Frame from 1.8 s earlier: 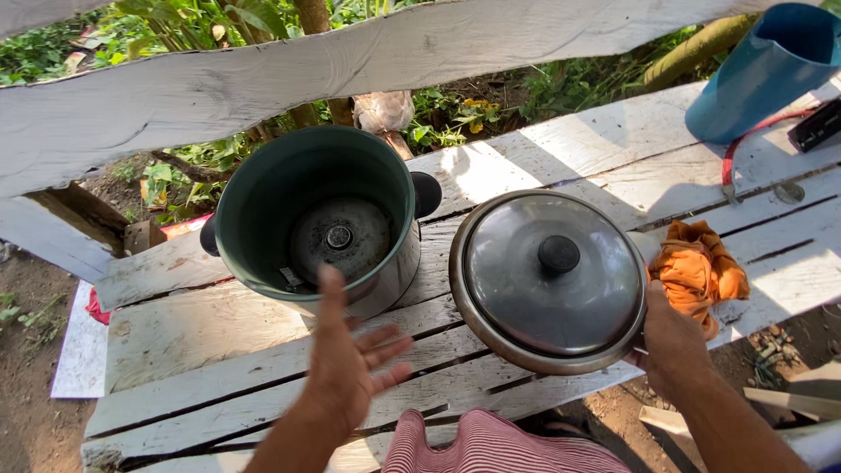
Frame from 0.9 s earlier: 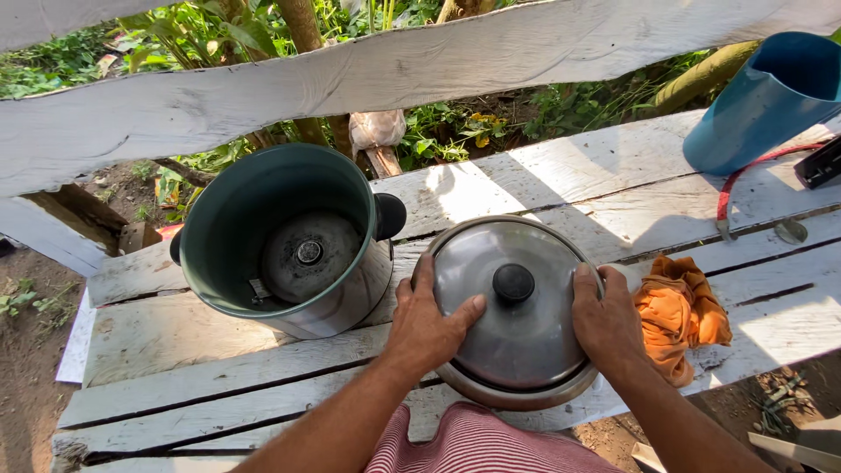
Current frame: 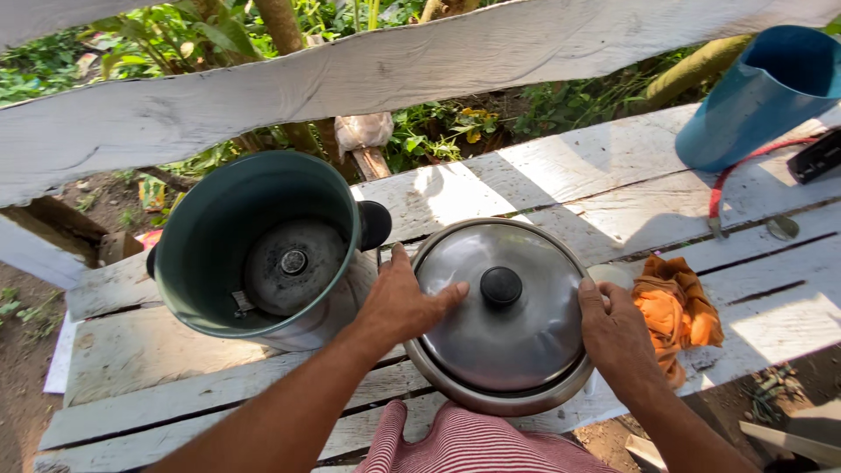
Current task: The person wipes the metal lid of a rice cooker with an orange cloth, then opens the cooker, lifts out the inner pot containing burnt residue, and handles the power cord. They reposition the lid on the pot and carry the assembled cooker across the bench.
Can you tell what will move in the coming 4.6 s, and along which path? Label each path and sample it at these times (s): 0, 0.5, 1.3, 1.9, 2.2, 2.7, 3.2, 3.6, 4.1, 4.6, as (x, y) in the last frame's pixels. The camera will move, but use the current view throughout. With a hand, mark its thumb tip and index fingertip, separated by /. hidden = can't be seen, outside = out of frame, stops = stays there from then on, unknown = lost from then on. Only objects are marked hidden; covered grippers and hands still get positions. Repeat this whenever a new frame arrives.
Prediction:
metal pot with black-knobbed lid: (499, 313) (499, 323) (561, 339) (488, 338) (493, 334) (490, 334) (492, 332) (475, 338) (487, 349) (484, 352)
orange cloth: (674, 310) (674, 310) (674, 310) (674, 310) (663, 331) (528, 286) (509, 267) (547, 362) (525, 297) (548, 362)
left hand: (467, 292)/(390, 246) (466, 302)/(422, 293) (583, 355)/(506, 280) (446, 334)/(381, 285) (446, 332)/(382, 285) (453, 336)/(390, 280) (450, 327)/(386, 277) (448, 346)/(363, 317) (439, 355)/(368, 272) (449, 375)/(391, 288)
right hand: (585, 282)/(594, 287) (608, 288)/(579, 318) (639, 298)/(591, 303) (598, 268)/(636, 258) (663, 342)/(675, 298) (535, 305)/(534, 305) (496, 261)/(495, 248) (521, 377)/(597, 343) (553, 317)/(551, 254) (531, 400)/(583, 345)

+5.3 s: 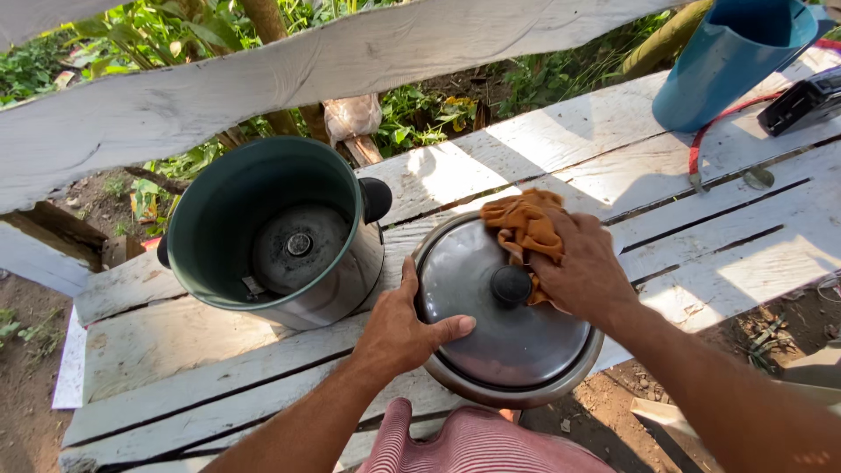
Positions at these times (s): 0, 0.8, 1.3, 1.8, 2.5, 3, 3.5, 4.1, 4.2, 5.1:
metal pot with black-knobbed lid: (507, 307) (506, 308) (507, 303) (503, 297) (498, 292) (505, 274) (491, 275) (502, 283) (503, 280) (509, 273)
orange cloth: (528, 229) (557, 219) (492, 181) (574, 282) (599, 275) (621, 222) (567, 346) (639, 233) (625, 249) (635, 187)
left hand: (475, 327)/(404, 261) (477, 331)/(403, 268) (476, 329)/(403, 274) (476, 327)/(404, 274) (469, 322)/(397, 282) (485, 308)/(404, 237) (506, 320)/(388, 276) (516, 330)/(399, 277) (504, 311)/(398, 270) (497, 306)/(416, 245)
right hand: (530, 260)/(547, 211) (547, 258)/(572, 230) (503, 238)/(519, 209) (571, 317)/(598, 288) (614, 270)/(587, 269) (605, 228)/(577, 241) (583, 326)/(555, 314) (647, 212)/(642, 219) (625, 224)/(618, 229) (633, 196)/(628, 162)

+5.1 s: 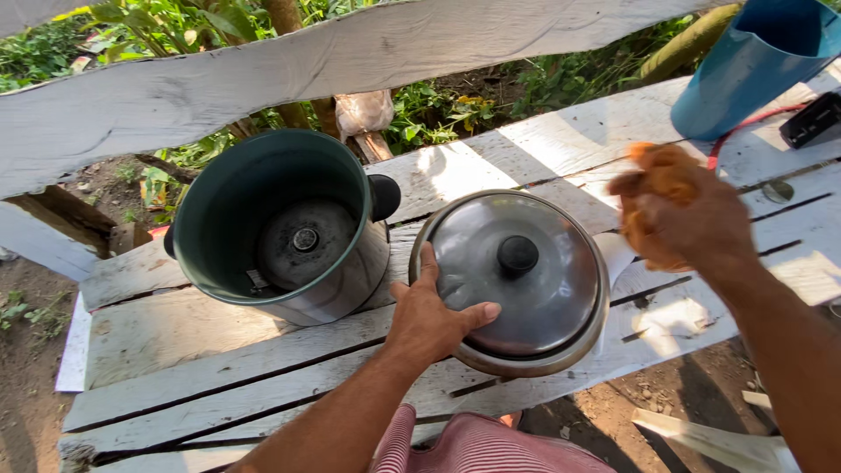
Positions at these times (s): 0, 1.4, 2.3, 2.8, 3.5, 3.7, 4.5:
metal pot with black-knobbed lid: (513, 279) (496, 275) (507, 279) (498, 273) (497, 269) (496, 268) (497, 279)
orange cloth: (654, 202) (591, 252) (544, 207) (585, 303) (590, 257) (592, 261) (587, 348)
left hand: (499, 311)/(420, 244) (499, 337)/(405, 258) (518, 351)/(477, 230) (528, 338)/(466, 229) (546, 326)/(457, 237) (525, 322)/(453, 235) (525, 329)/(465, 227)
right hand: (645, 208)/(642, 172) (584, 277)/(584, 253) (566, 227)/(540, 185) (558, 324)/(602, 262) (559, 283)/(607, 243) (563, 288)/(593, 255) (592, 317)/(576, 304)

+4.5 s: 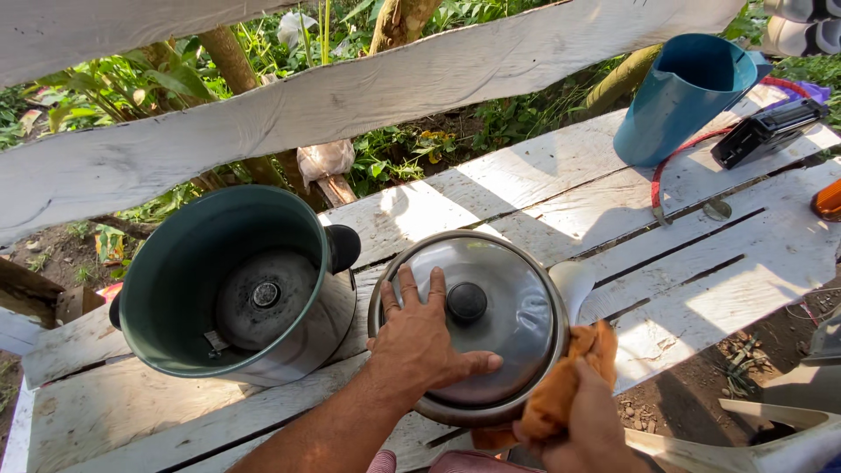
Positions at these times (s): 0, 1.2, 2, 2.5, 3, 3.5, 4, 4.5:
metal pot with black-knobbed lid: (469, 323) (466, 323) (478, 348) (476, 355) (475, 350) (473, 358) stops
orange cloth: (565, 385) (579, 319) (535, 262) (501, 259) (536, 298) (418, 258) (541, 298) (459, 247)
left hand: (499, 374)/(434, 272) (492, 372)/(428, 272) (443, 407)/(470, 280) (431, 410)/(476, 286) (493, 407)/(459, 288) (475, 411)/(459, 295) (466, 414)/(469, 290) (465, 413)/(466, 288)
right hand: (566, 353)/(550, 340) (606, 278)/(565, 289) (540, 304)/(550, 281) (504, 287)/(518, 259) (527, 355)/(542, 329) (437, 276)/(432, 263) (541, 343)/(553, 312) (477, 274)/(472, 247)

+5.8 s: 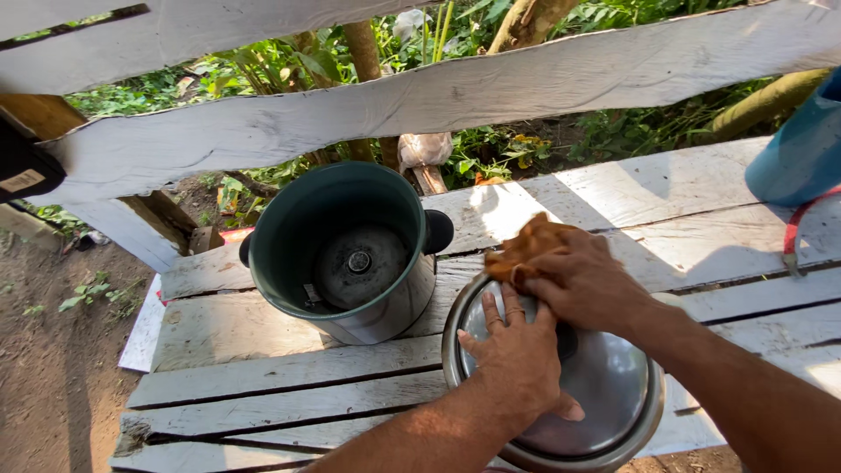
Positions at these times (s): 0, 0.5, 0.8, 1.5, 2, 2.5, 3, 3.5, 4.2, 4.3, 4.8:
metal pot with black-knobbed lid: (555, 365) (554, 360) (552, 359) (551, 359) (556, 361) (557, 368) (548, 371) (542, 371) (534, 367) (538, 369) (548, 374)
orange cloth: (528, 247) (626, 293) (568, 257) (629, 294) (587, 269) (692, 377) (501, 261) (612, 333) (613, 340) (625, 371) (505, 278)
left hand: (579, 422)/(544, 294) (570, 426)/(549, 297) (564, 424)/(548, 296) (568, 421)/(550, 296) (568, 424)/(553, 297) (578, 395)/(520, 294) (554, 418)/(513, 297) (536, 419)/(532, 299) (514, 402)/(533, 296) (534, 393)/(517, 295) (552, 430)/(527, 309)
right hand: (532, 285)/(526, 273) (606, 305)/(611, 308) (565, 280)/(577, 267) (623, 321)/(619, 311) (590, 293)/(598, 250) (676, 378)/(686, 367) (526, 295)/(503, 282) (603, 381)/(644, 305) (597, 374)/(639, 330) (604, 396)/(661, 351) (547, 308)/(504, 275)

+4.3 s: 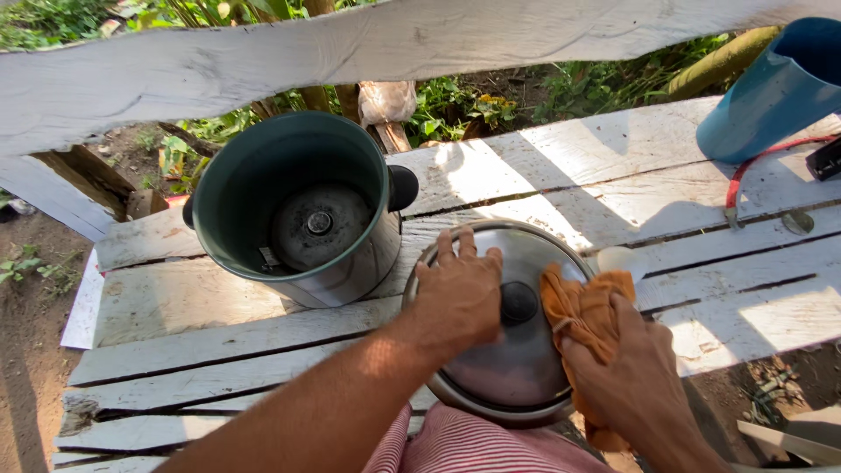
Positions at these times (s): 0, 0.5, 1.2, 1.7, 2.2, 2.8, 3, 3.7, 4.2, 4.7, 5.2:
metal pot with black-knobbed lid: (507, 322) (516, 326) (521, 326) (506, 329) (519, 325) (513, 321) (517, 325) (513, 338) (512, 329) (517, 331) (521, 332)
orange cloth: (587, 319) (474, 235) (488, 231) (590, 303) (553, 243) (579, 255) (512, 232) (605, 352) (523, 241) (538, 244) (508, 231)
left hand: (503, 344)/(486, 251) (520, 377)/(496, 265) (530, 384)/(517, 263) (484, 307)/(488, 250) (533, 384)/(502, 268) (525, 378)/(498, 262) (529, 379)/(499, 263) (490, 342)/(505, 252) (530, 384)/(493, 265) (525, 386)/(483, 258) (532, 384)/(492, 262)
right hand: (568, 344)/(620, 300) (515, 263)/(473, 233) (504, 245)/(476, 227) (575, 290)/(592, 270) (538, 252)/(541, 219) (551, 251)/(551, 232) (510, 236)/(501, 212) (589, 361)/(620, 336) (525, 261)/(522, 232) (538, 268)/(543, 233) (514, 247)/(503, 225)

